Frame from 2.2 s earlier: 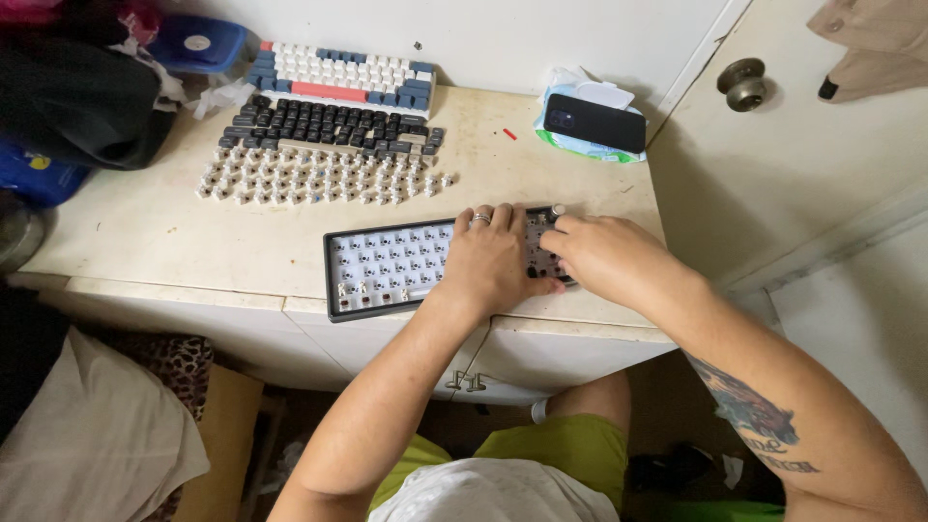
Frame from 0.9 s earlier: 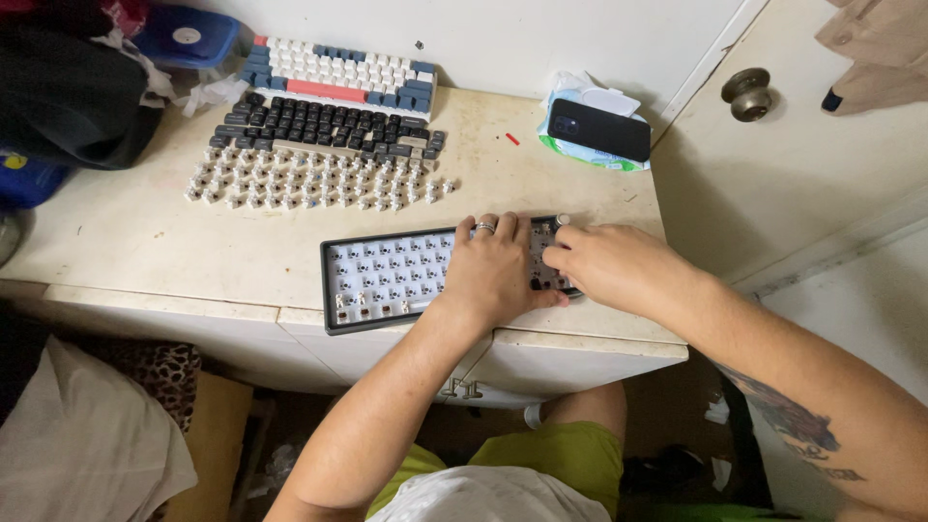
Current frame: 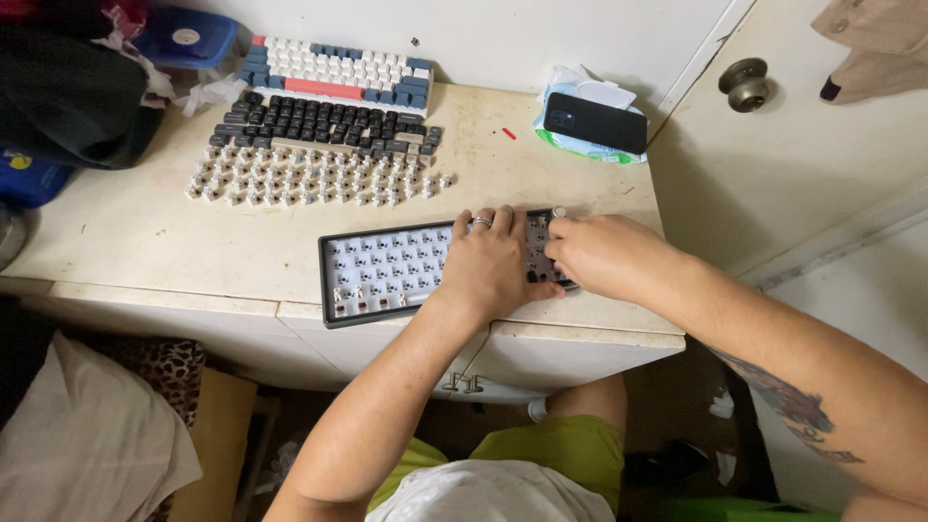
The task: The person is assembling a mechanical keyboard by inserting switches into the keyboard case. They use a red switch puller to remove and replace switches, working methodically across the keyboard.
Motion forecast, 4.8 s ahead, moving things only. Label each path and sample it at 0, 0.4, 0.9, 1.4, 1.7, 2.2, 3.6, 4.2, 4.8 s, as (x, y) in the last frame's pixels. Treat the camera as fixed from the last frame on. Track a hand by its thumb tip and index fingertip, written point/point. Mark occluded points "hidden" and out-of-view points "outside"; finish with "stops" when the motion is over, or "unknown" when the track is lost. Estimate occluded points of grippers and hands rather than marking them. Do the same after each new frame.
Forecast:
red switch puller: hidden hidden hidden hidden hidden (556, 215) (448, 195) (448, 198) (526, 226)
white keyboard switch: hidden hidden hidden hidden hidden (541, 215) hidden hidden (403, 204)
left hand: (560, 301)/(515, 210) (559, 301)/(516, 213) (559, 300)/(516, 213) (558, 300)/(515, 210) (559, 302)/(514, 211) (538, 257)/(516, 200) (389, 195)/(375, 197) (386, 203)/(376, 192) (534, 298)/(494, 210)
right hand: (564, 265)/(567, 262) (562, 264)/(566, 262) (566, 278)/(565, 264) (569, 268)/(570, 259) (564, 265)/(566, 257) (554, 226)/(550, 210) (437, 204)/(440, 196) (438, 206)/(440, 199) (528, 231)/(534, 227)

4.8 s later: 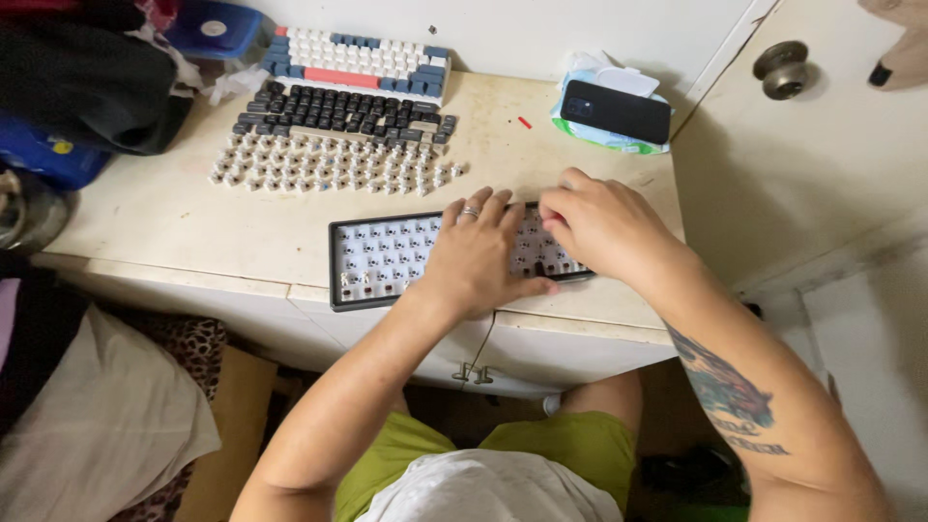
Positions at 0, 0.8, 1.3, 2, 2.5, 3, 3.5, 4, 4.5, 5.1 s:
red switch puller: (547, 219) (587, 263) (589, 263) hidden hidden hidden hidden hidden hidden hidden
left hand: (552, 293)/(514, 201) (581, 299)/(539, 202) (582, 301)/(540, 203) (582, 300)/(542, 203) (583, 301)/(543, 203) (582, 299)/(542, 203) (581, 300)/(543, 204) (581, 301)/(542, 212) (579, 300)/(543, 214) (577, 298)/(541, 207)
right hand: (549, 224)/(556, 220) (592, 262)/(592, 254) (598, 261)/(597, 257) (596, 267)/(596, 260) (604, 268)/(601, 261) (593, 265)/(597, 254) (591, 271)/(599, 264) stops

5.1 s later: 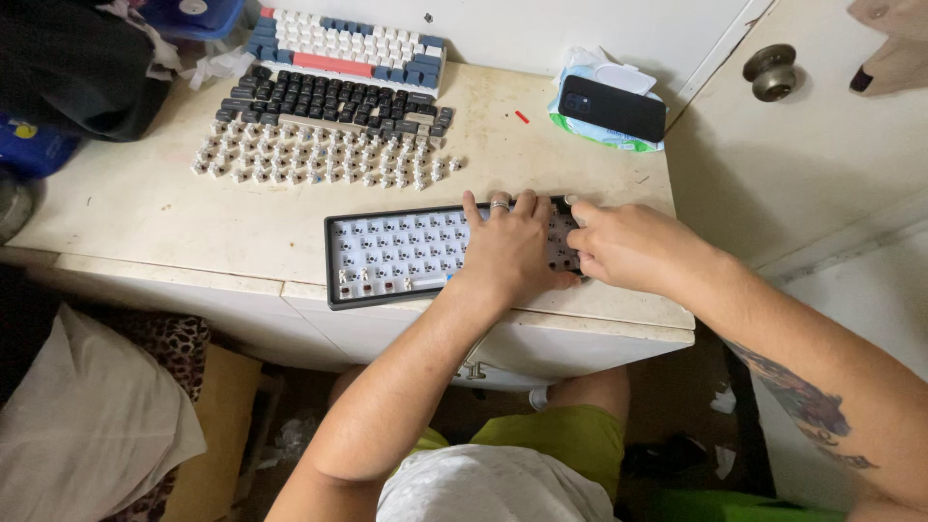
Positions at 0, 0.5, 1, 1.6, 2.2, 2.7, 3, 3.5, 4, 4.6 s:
red switch puller: hidden hidden hidden hidden hidden (592, 220) (529, 191) (477, 178) (481, 187) (478, 195)
white keyboard switch: hidden hidden hidden hidden hidden (567, 213) (496, 179) (441, 171) hidden hidden
left hand: (574, 291)/(538, 200) (571, 292)/(537, 200) (573, 292)/(538, 202) (573, 292)/(537, 199) (573, 293)/(536, 201) (562, 246)/(543, 190) (496, 190)/(492, 175) (438, 172)/(434, 160) (419, 184)/(411, 186) (418, 191)/(412, 180)
right hand: (585, 260)/(589, 255) (582, 260)/(587, 254) (584, 255)/(589, 250) (584, 256)/(591, 252) (584, 253)/(593, 251) (580, 228)/(577, 213) (514, 198)/(507, 184) (458, 185)/(460, 172) (463, 195)/(466, 188) (462, 203)/(464, 196)

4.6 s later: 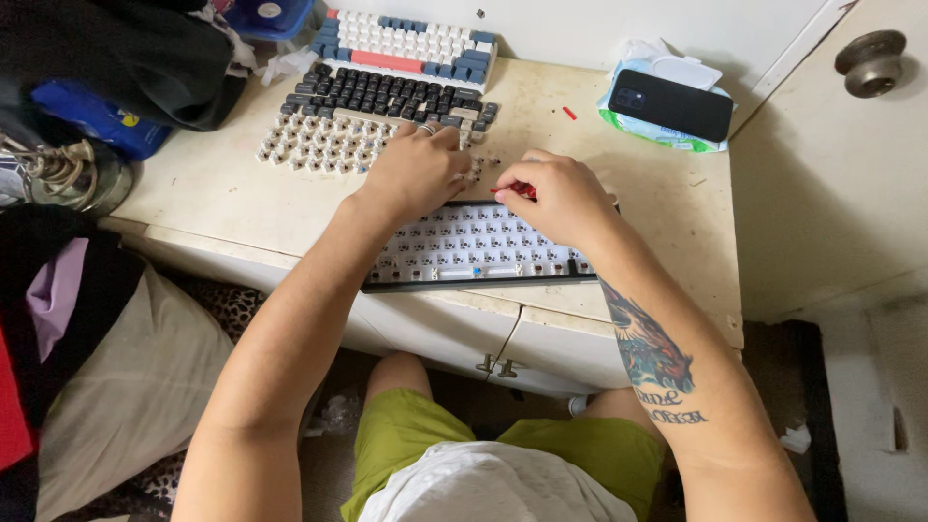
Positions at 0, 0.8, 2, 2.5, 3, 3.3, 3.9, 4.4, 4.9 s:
black keyboard case with white plate: (489, 245) (489, 245) (615, 231) stops
red switch puller: (518, 190) (525, 185) (553, 271) hidden hidden hidden hidden hidden hidden
left hand: (462, 185)/(457, 174) (443, 222)/(436, 173) (543, 294)/(510, 189) (541, 293)/(509, 190) (539, 293)/(510, 190) (536, 293)/(510, 192) (532, 298)/(519, 197) stops
right hand: (501, 197)/(505, 191) (508, 190)/(510, 184) (552, 273)/(555, 268) (550, 283)/(550, 277) (547, 282)/(553, 272) (544, 286)/(552, 276) stops

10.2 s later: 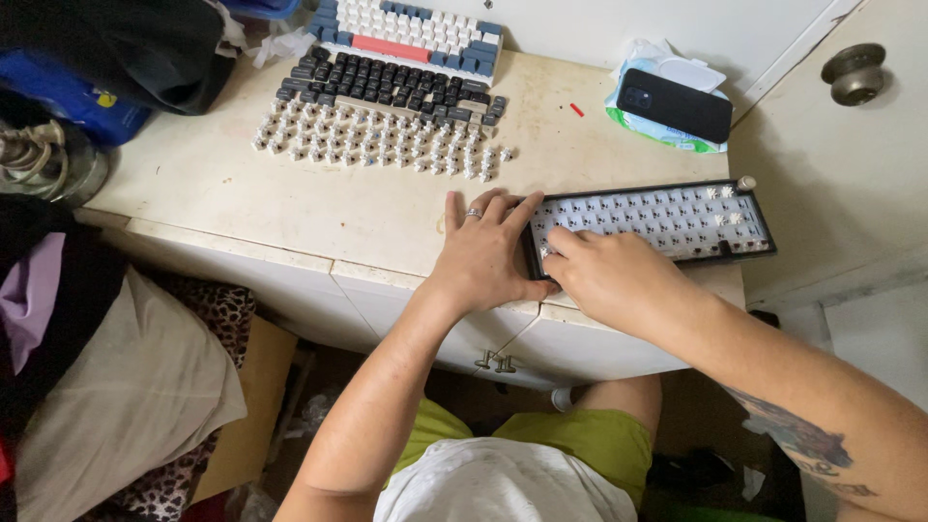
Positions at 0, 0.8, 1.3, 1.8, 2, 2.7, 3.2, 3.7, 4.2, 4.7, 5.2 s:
red switch puller: hidden (562, 228) (410, 210) (268, 183) (258, 191) (401, 226) (592, 250) hidden hidden hidden hidden
white keyboard switch: hidden (545, 226) (375, 206) (209, 152) (219, 151) (261, 150) stops
left hand: (550, 299)/(535, 191) (549, 287)/(526, 188) (373, 215)/(370, 199) (203, 158)/(198, 145) (206, 156)/(209, 142) (339, 191)/(322, 158) (575, 278)/(555, 178) (573, 281)/(546, 178) (573, 281)/(548, 182) (568, 277)/(538, 182) (566, 280)/(539, 185)
right hand: (565, 280)/(570, 272) (560, 239)/(564, 225) (392, 223)/(390, 200) (260, 190)/(264, 181) (254, 194)/(260, 192) (397, 232)/(400, 224) (600, 254)/(595, 248) (590, 265)/(588, 257) (591, 268)/(591, 258) (581, 267)/(591, 258) (583, 264)/(588, 259)

